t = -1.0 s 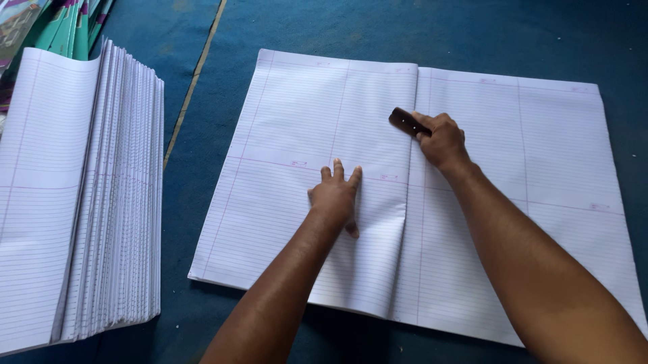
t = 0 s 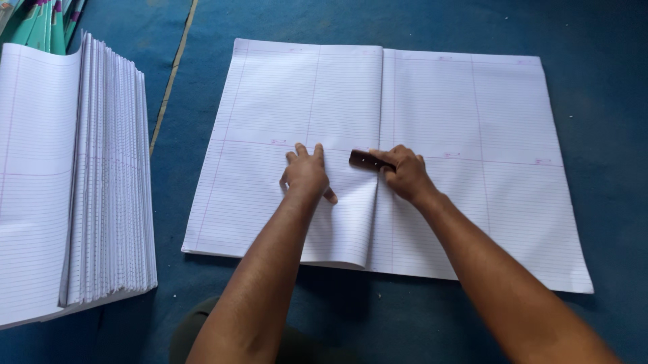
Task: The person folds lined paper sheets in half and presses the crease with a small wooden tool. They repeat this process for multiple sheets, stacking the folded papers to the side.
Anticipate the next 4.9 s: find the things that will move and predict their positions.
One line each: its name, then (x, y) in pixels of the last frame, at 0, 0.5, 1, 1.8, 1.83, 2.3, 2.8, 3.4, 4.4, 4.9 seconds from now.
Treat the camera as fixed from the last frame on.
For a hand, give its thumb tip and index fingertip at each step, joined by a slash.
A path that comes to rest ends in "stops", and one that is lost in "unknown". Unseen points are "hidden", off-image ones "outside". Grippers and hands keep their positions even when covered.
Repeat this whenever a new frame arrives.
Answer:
small brown wooden creasing tool: (377, 162) (379, 204) (381, 249) (384, 264) (384, 262) (443, 195) (484, 196) (470, 196) stops
folded bunch of lined paper sheets: (294, 150) (291, 152) (292, 151) (292, 151) (292, 151) (292, 151) (292, 151) (292, 151) (307, 151) (347, 151)
left hand: (335, 204)/(319, 143) (337, 204)/(308, 154) (336, 204)/(307, 156) (339, 204)/(308, 156) (339, 204)/(308, 157) (339, 204)/(308, 156) (339, 204)/(309, 157) (337, 203)/(306, 154) (302, 169)/(282, 153) (261, 158)/(251, 162)
right hand: (384, 169)/(370, 152) (388, 207)/(373, 192) (390, 246)/(369, 236) (398, 261)/(375, 251) (397, 258)/(374, 248) (445, 192)/(454, 171) (480, 195)/(490, 189) (394, 167)/(399, 166) (378, 145)/(374, 158) (423, 146)/(419, 155)

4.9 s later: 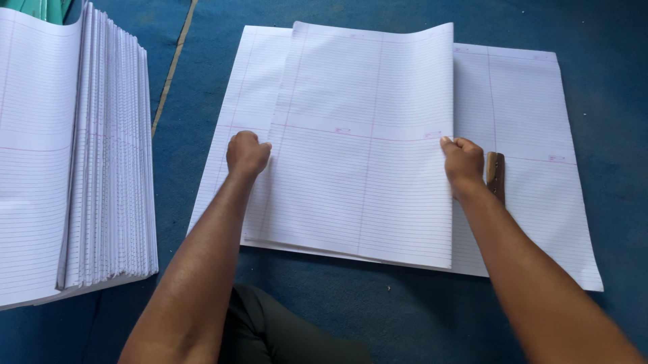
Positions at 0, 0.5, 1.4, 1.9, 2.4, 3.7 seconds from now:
folded bunch of lined paper sheets: (362, 140) (376, 143) (347, 140) (337, 139) (329, 139) (325, 139)
left hand: (271, 143)/(261, 147) (286, 148)/(282, 153) (286, 143)/(285, 144) (291, 147)/(285, 145) (300, 151)/(282, 148) (289, 149)/(285, 146)
right hand: (442, 137)/(437, 146) (460, 136)/(454, 149) (387, 157)/(383, 131) (345, 156)/(371, 118) (317, 152)/(342, 117) (339, 136)/(353, 109)

